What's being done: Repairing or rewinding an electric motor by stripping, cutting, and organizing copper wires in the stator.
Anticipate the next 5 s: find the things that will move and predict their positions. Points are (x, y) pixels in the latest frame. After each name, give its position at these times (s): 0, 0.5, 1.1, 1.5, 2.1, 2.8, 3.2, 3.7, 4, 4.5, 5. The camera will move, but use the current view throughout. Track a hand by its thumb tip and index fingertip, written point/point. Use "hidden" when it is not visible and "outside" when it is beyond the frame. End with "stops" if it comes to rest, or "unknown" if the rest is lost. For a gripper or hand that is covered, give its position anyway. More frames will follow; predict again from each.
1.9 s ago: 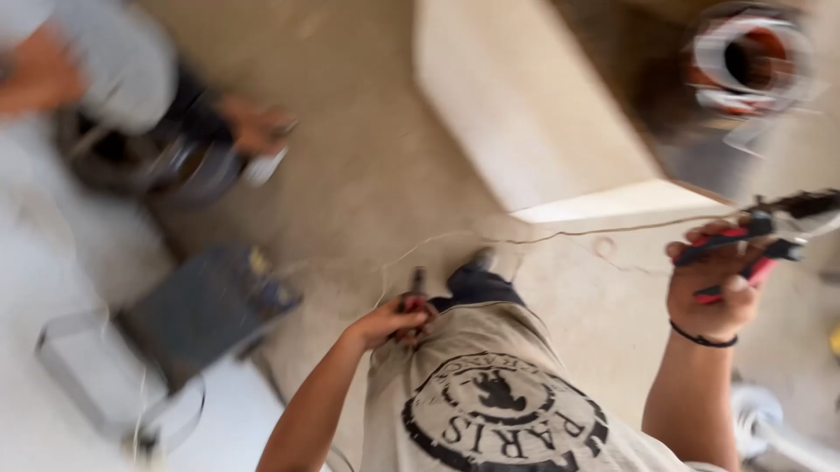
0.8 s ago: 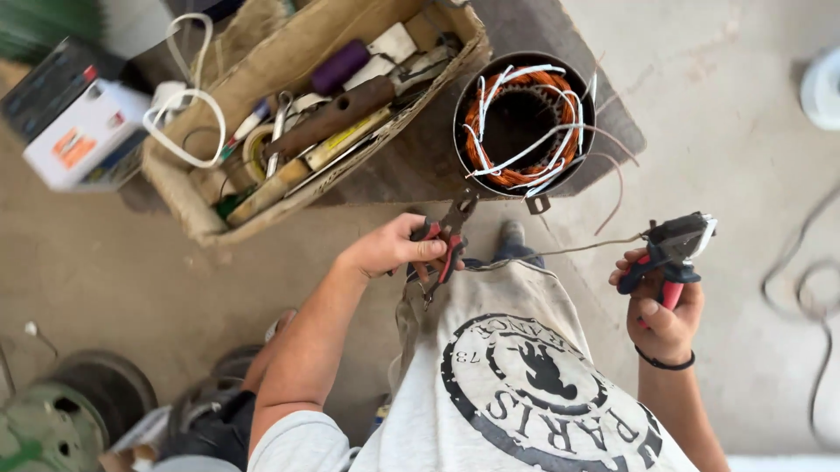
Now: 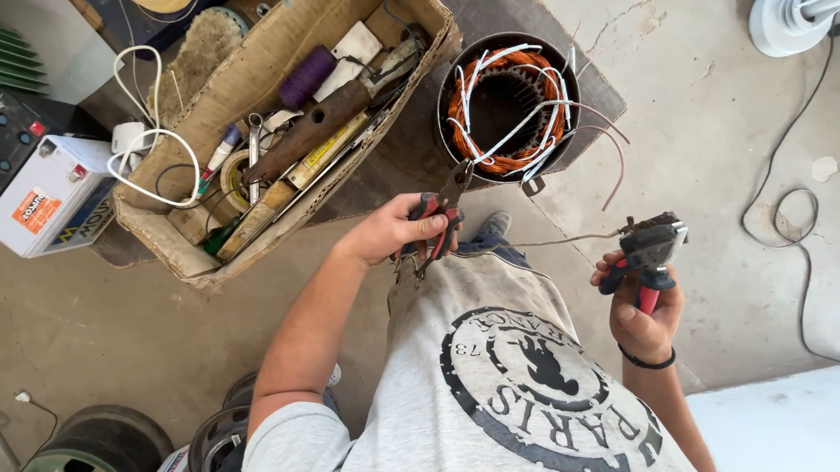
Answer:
red and black combination pliers: (441, 212) (445, 213) (455, 227) (475, 245) (481, 231) stops
red and blue handled pliers: (650, 269) (638, 279) (605, 288) (583, 278) (561, 267) (561, 266) (558, 260) (558, 264) (559, 259) (559, 265) (566, 264)
black carbon electrode with clamp and lead: (648, 236) (636, 249) (594, 261) (570, 236) (549, 219) (548, 219) (548, 213) (547, 216) (550, 212) (549, 217) (557, 216)
left hand: (449, 221)/(453, 229) (451, 225)/(457, 229) (455, 243)/(466, 243) (478, 255)/(505, 252) (475, 232)/(502, 261) stops
right hand: (622, 308)/(633, 263) (608, 320)/(633, 261) (573, 324)/(606, 268) (544, 295)/(601, 265) (530, 269)/(588, 250) (531, 270)/(588, 250) (529, 266)/(587, 246) (530, 268)/(588, 248) (531, 266)/(588, 244) (532, 270)/(587, 251) (538, 272)/(594, 249)

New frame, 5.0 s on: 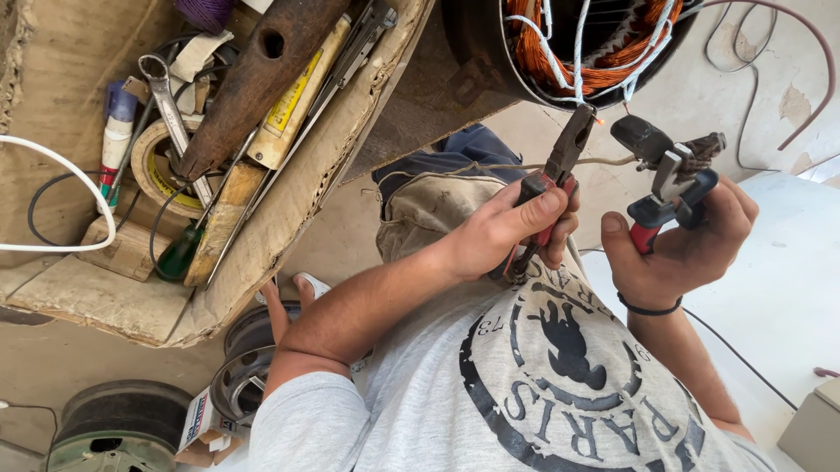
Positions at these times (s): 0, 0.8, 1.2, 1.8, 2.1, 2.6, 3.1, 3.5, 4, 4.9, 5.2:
red and black combination pliers: (554, 181) (556, 180) (556, 179) (549, 178) (511, 181) (489, 222) (588, 199) (577, 166) (572, 158) (577, 158) (582, 161)
red and blue handled pliers: (660, 203) (650, 202) (656, 204) (686, 205) (684, 208) (728, 203) (741, 189) (723, 194) (716, 191) (672, 185) (666, 183)
black carbon electrode with clamp and lead: (643, 139) (632, 136) (644, 139) (677, 144) (667, 158) (698, 165) (709, 159) (696, 160) (692, 154) (648, 133) (647, 131)
left hand: (561, 195)/(573, 215) (563, 195)/(572, 218) (564, 194)/(573, 217) (549, 236)/(588, 183) (506, 234)/(496, 223) (513, 262)/(525, 218) (611, 218)/(608, 190) (594, 190)/(592, 172) (589, 185)/(588, 177) (603, 188)/(598, 178) (602, 190)/(598, 185)
right hand: (614, 212)/(710, 185) (605, 207)/(695, 181) (610, 209)/(707, 185) (627, 222)/(713, 182) (627, 234)/(705, 192) (687, 230)/(751, 176) (699, 218)/(763, 166) (679, 222)/(744, 176) (669, 222)/(735, 177) (623, 194)/(708, 159) (615, 193)/(699, 160)

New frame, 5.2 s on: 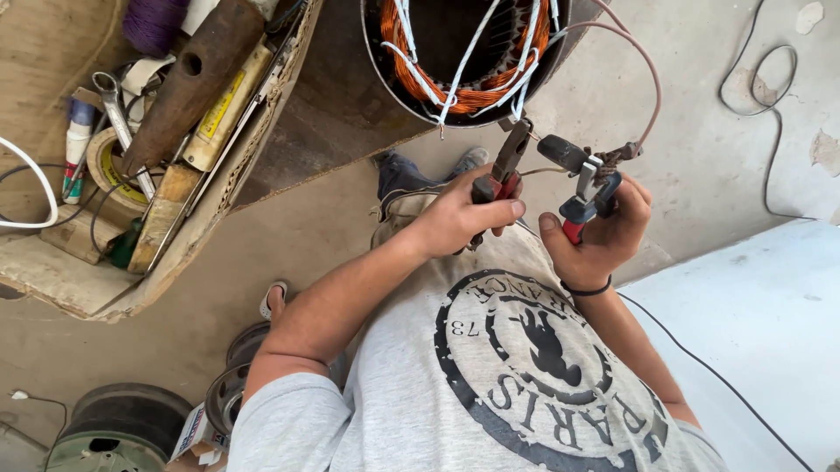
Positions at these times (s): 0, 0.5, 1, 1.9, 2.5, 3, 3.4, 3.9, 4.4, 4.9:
red and black combination pliers: (500, 178) (501, 177) (502, 176) (503, 175) (504, 175) (504, 173) (506, 173) (507, 174) (506, 172) (494, 199)
left hand: (518, 206)/(517, 202) (521, 207)/(519, 204) (522, 206)/(520, 201) (525, 206)/(521, 202) (524, 207)/(520, 202) (527, 206)/(520, 202) (527, 206)/(520, 203) (528, 207)/(521, 207) (525, 206)/(521, 201) (495, 229)/(529, 178)

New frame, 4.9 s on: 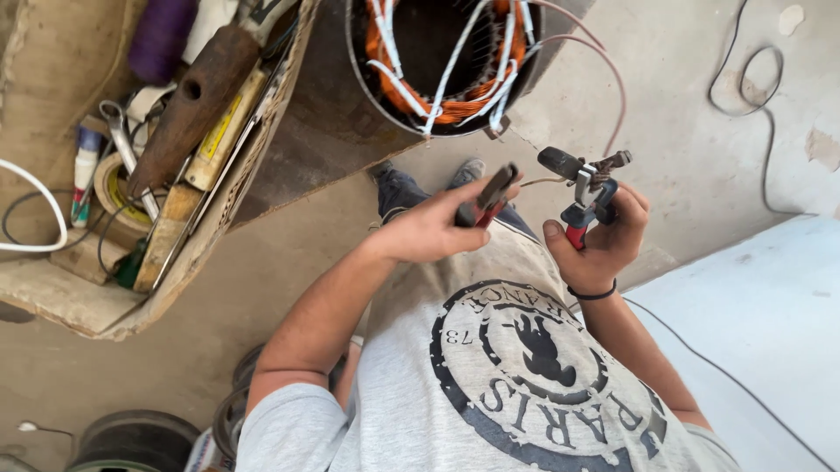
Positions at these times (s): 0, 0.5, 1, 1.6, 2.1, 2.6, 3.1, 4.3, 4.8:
red and black combination pliers: (487, 202) (531, 186) (629, 88) outside outside outside outside outside outside
red and blue handled pliers: (583, 210) (673, 183) outside outside outside outside outside outside outside
black carbon electrode with clamp and lead: (562, 163) (653, 140) outside outside outside outside outside outside outside
left hand: (489, 231)/(520, 180) (567, 208)/(533, 177) (666, 93)/(659, 60) outside outside outside outside outside outside
right hand: (545, 218)/(616, 188) (633, 204)/(694, 166) (799, 82)/outside outside outside outside outside outside outside

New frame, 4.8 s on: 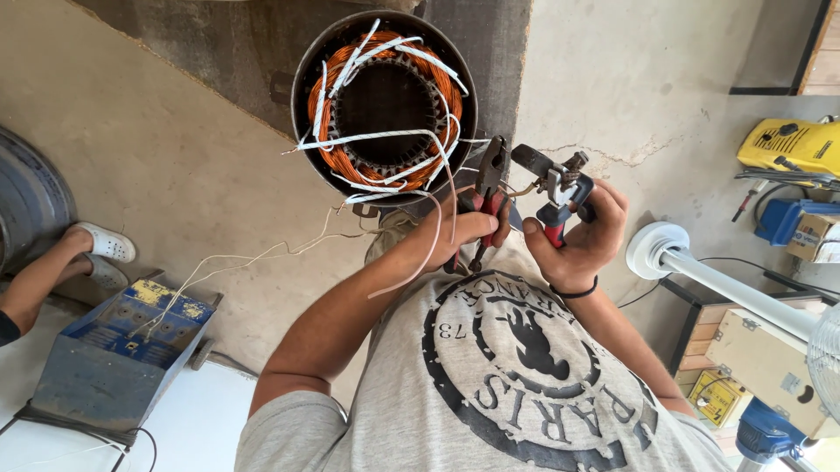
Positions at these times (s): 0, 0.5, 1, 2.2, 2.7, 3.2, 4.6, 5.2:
red and black combination pliers: (487, 194) (488, 198) (487, 198) (485, 200) (487, 201) (490, 222) (166, 377) (118, 376)
red and blue handled pliers: (559, 210) (556, 208) (560, 209) (558, 208) (558, 209) (556, 229) (210, 323) (88, 376)
black carbon electrode with clamp and lead: (534, 161) (531, 158) (534, 159) (532, 159) (535, 161) (538, 186) (166, 343) (57, 388)
left hand: (502, 226)/(505, 237) (504, 229)/(507, 236) (495, 228)/(500, 234) (501, 230)/(496, 247) (499, 231)/(501, 243) (480, 250)/(498, 238) (171, 361)/(181, 355) (162, 394)/(165, 383)
right hand: (522, 218)/(591, 188) (521, 217)/(590, 186) (525, 217)/(594, 188) (521, 219)/(590, 186) (523, 221)/(590, 189) (520, 247)/(576, 212) (237, 345)/(212, 316) (112, 387)/(95, 368)

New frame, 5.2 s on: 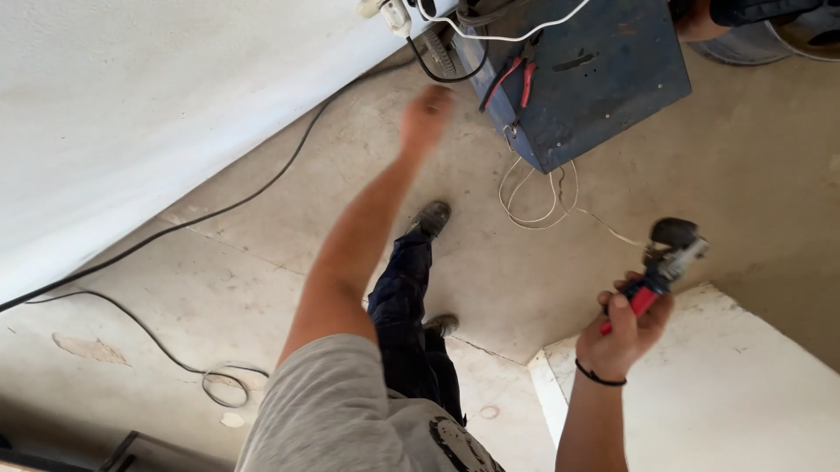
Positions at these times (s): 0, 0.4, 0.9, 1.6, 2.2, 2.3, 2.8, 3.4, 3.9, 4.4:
red and blue handled pliers: (654, 282) (600, 233) (604, 213) (609, 189) (603, 120) (603, 115) (596, 111) (509, 197) (483, 262) (556, 424)
black carbon electrode with clamp and lead: (673, 233) (609, 181) (615, 161) (614, 139) (605, 77) (610, 73) (606, 69) (633, 78) (633, 78) hidden
white plug with black cord: (396, 17) (398, 17) (399, 22) (436, 80) (487, 81) (487, 81) (487, 81) (487, 81) hidden hidden
left hand: (446, 93)/(452, 91) (415, 44)/(427, 51) (415, 46)/(428, 56) (442, 106)/(447, 109) (421, 198)/(425, 190) (416, 211)/(420, 205) (422, 243)/(429, 239) (507, 200)/(496, 177) (506, 260)/(491, 250) (561, 447)/(557, 416)
right hand: (620, 298)/(650, 283) (578, 245)/(595, 231) (581, 225)/(598, 211) (581, 203)/(606, 199) (587, 124)/(596, 120) (591, 114)/(598, 112) (589, 124)/(589, 113) (509, 204)/(502, 211) (499, 305)/(533, 281) (534, 449)/(543, 423)

